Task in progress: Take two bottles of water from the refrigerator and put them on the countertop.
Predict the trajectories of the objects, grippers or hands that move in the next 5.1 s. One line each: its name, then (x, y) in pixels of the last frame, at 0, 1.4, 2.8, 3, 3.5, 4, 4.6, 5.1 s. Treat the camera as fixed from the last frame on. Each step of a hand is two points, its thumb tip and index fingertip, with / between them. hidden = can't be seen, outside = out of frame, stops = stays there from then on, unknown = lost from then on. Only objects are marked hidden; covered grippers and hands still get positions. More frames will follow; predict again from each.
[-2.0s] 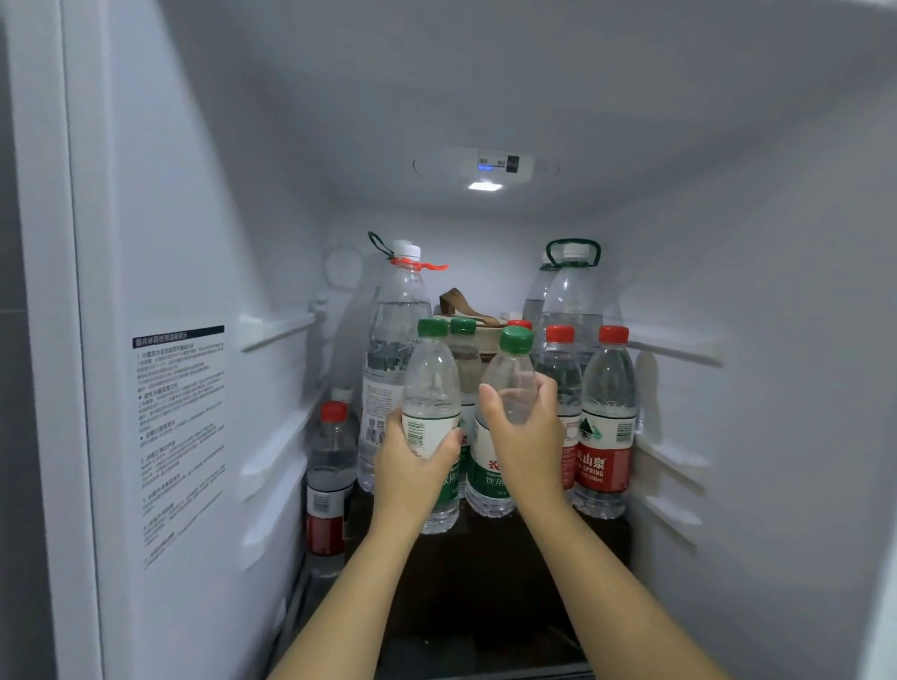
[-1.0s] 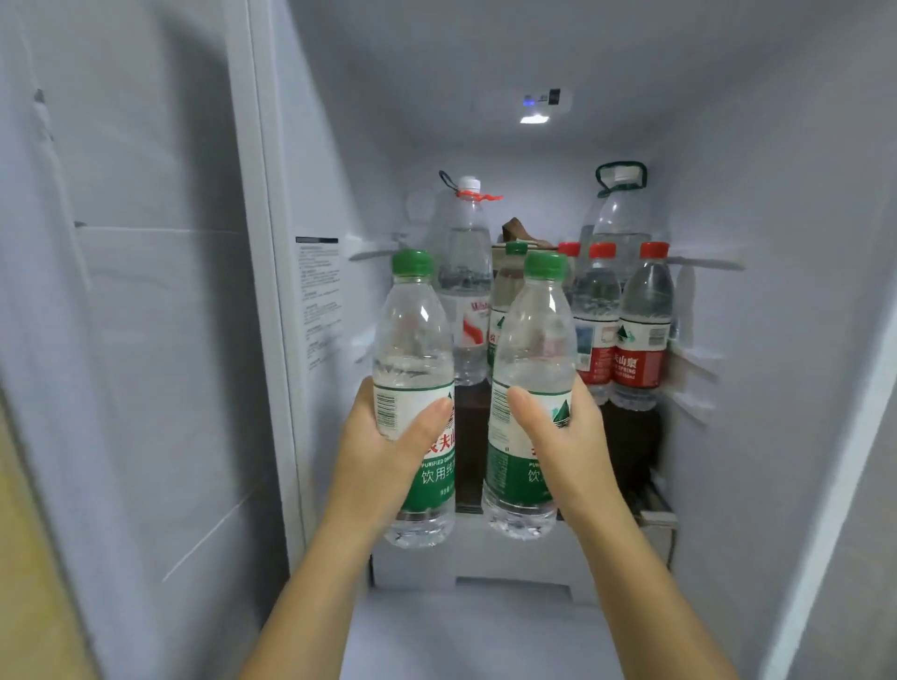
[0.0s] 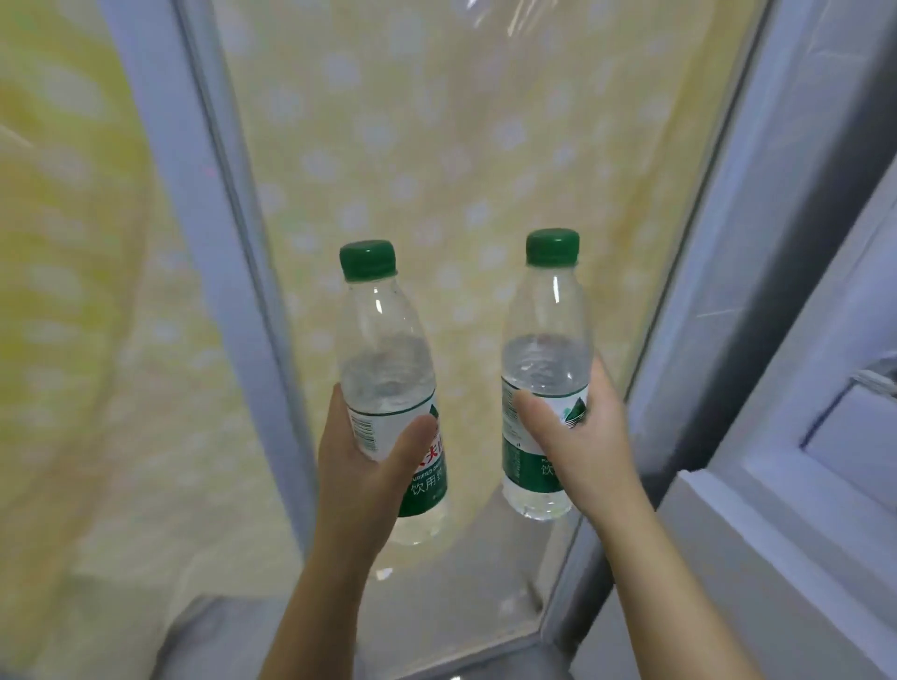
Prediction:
green-capped water bottle: (392, 395) hidden outside outside outside outside outside hidden
green-capped water bottle: (547, 376) outside outside outside outside outside outside hidden

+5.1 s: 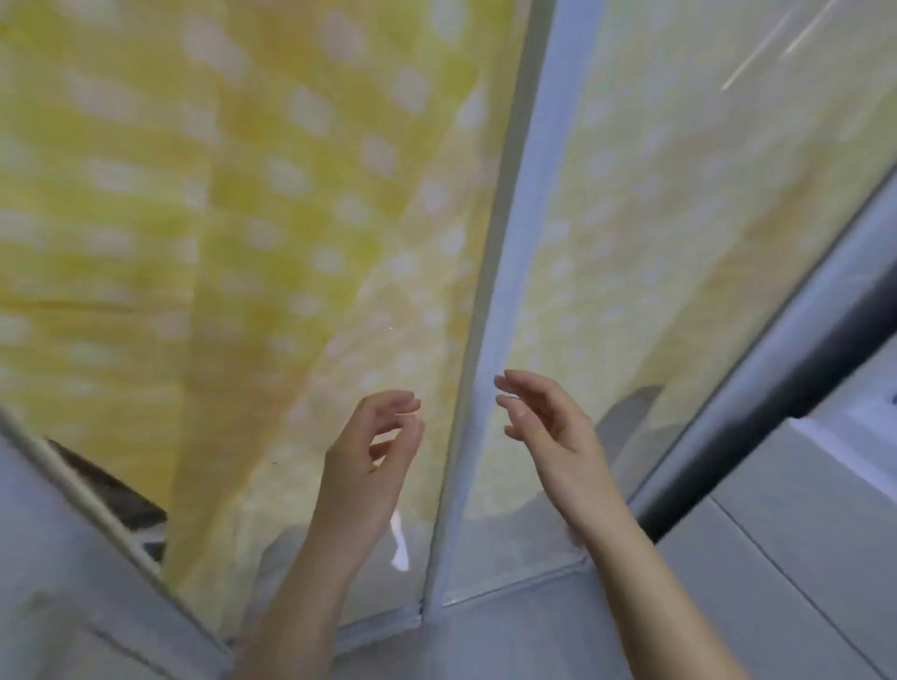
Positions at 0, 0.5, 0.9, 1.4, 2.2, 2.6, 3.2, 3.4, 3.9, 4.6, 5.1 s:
red-capped bottle with landscape label: hidden outside outside outside outside outside outside outside outside outside (53, 562)
red-capped water bottle: hidden outside outside outside outside outside outside outside outside outside (343, 379)
left hand: (420, 419)/(423, 401) (826, 423)/(836, 406) outside outside outside outside outside outside outside (877, 283)/(827, 238) (247, 580)/(115, 545)
right hand: (508, 399)/(502, 374) outside outside outside outside outside outside outside outside (891, 275)/(886, 236) (321, 481)/(307, 386)

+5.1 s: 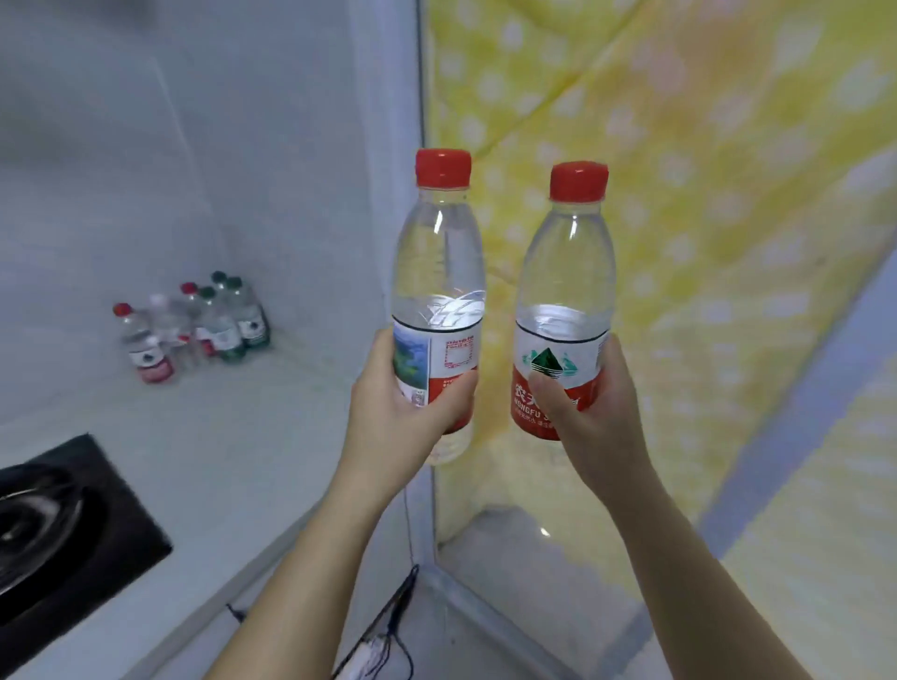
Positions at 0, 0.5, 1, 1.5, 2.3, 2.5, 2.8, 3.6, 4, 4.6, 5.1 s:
red-capped bottle with landscape label: (437, 308) (157, 304) (117, 328) (138, 343) (149, 350) (143, 344) (143, 344) hidden hidden hidden hidden
red-capped water bottle: (563, 311) (252, 272) (184, 308) (173, 333) (179, 335) (174, 333) (174, 333) hidden hidden hidden hidden
left hand: (475, 381)/(445, 336) (212, 346)/(174, 331) (163, 363)/(135, 355) (176, 369)/(150, 369) (184, 385)/(163, 384) (186, 389)/(150, 397) (173, 366)/(144, 352) (458, 327)/(475, 309) outside unknown
right hand: (529, 377)/(552, 331) (254, 319)/(264, 284) (182, 344)/(198, 316) (177, 367)/(188, 343) (196, 377)/(210, 373) (201, 379)/(219, 370) (198, 352)/(211, 328) (519, 360)/(534, 326) outside unknown

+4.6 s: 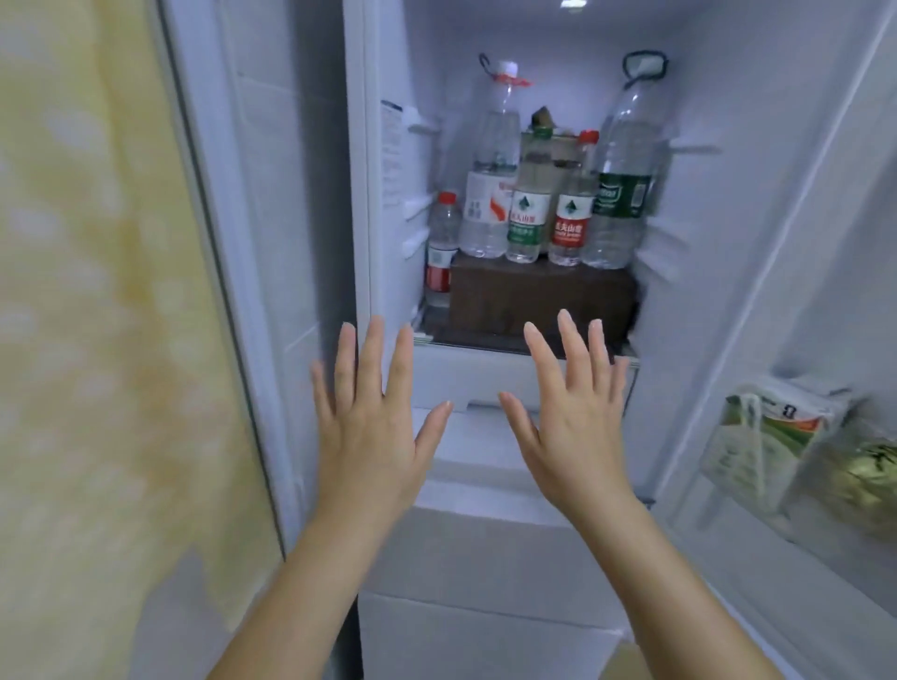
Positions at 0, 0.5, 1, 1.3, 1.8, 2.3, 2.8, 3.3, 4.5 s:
green-capped water bottle: (530, 196) (530, 196) (530, 196) (532, 186) (528, 177) (534, 184) (512, 180) (493, 254) hidden
red-capped water bottle: (575, 199) (575, 199) (575, 199) (574, 200) (580, 196) (585, 205) (594, 187) (562, 252) outside
left hand: (442, 395)/(397, 330) (498, 283)/(476, 238) (560, 146)/(538, 116) (559, 143)/(534, 133) (547, 153)/(536, 152) (554, 197)/(539, 181) (536, 188)/(516, 169) (522, 255)/(491, 237) unknown
right hand: (507, 390)/(533, 330) (537, 284)/(563, 248) (580, 140)/(609, 111) (579, 138)/(593, 135) (587, 157)/(589, 158) (558, 207)/(590, 187) (562, 194)/(595, 169) (532, 263)/(560, 232) unknown

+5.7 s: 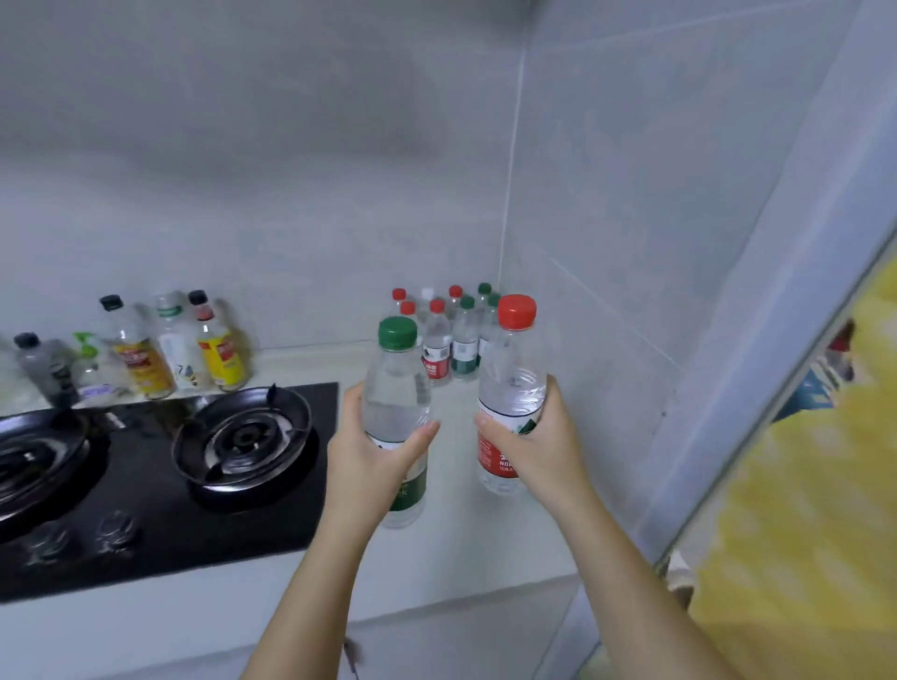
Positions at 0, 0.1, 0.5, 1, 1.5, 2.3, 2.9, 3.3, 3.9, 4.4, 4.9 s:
green-capped water bottle: (398, 421) (391, 414) (425, 380) (464, 362) (465, 369) (467, 363) (469, 360) (469, 360) (469, 360) hidden hidden
red-capped water bottle: (510, 395) (488, 384) (484, 366) (499, 363) (495, 359) (498, 359) (494, 348) (494, 348) (494, 348) hidden hidden
left hand: (436, 425)/(394, 382) (422, 412)/(386, 379) (441, 380)/(422, 357) (479, 365)/(463, 346) (470, 392)/(454, 384) (468, 390)/(453, 379) (434, 381)/(405, 333) (460, 383)/(439, 329) (773, 655)/(747, 476) unknown
right hand: (475, 419)/(507, 381) (459, 403)/(486, 370) (463, 373)/(482, 359) (480, 367)/(504, 357) (494, 383)/(511, 375) (491, 391)/(507, 389) (476, 384)/(489, 346) (500, 390)/(530, 357) outside unknown

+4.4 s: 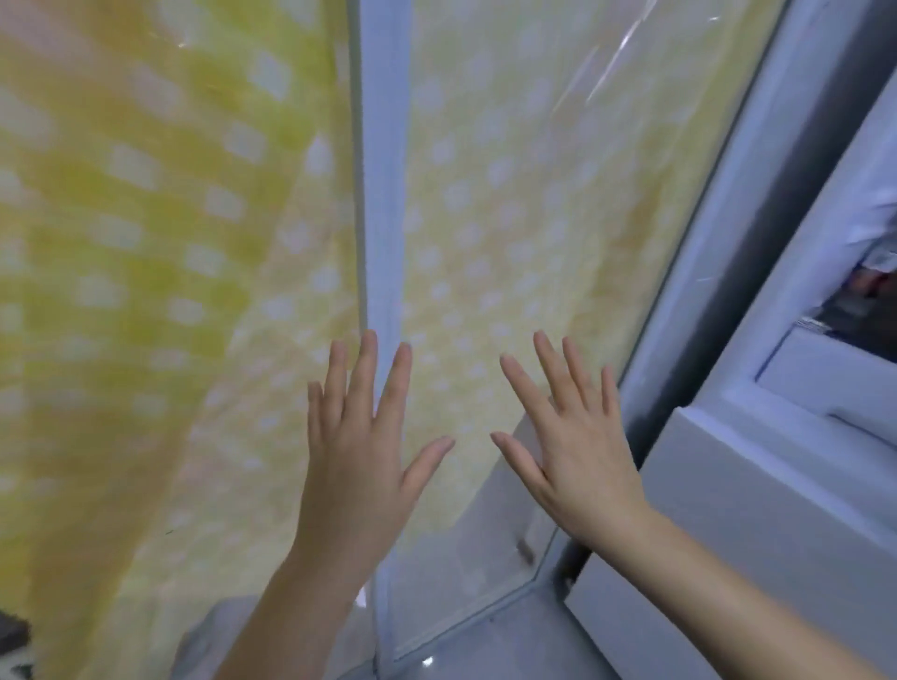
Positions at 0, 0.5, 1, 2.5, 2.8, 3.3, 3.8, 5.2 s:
left hand: (449, 433)/(402, 349) (717, 334)/(704, 264) outside outside outside outside outside outside
right hand: (496, 426)/(507, 353) (781, 347)/(832, 300) outside outside outside outside outside outside

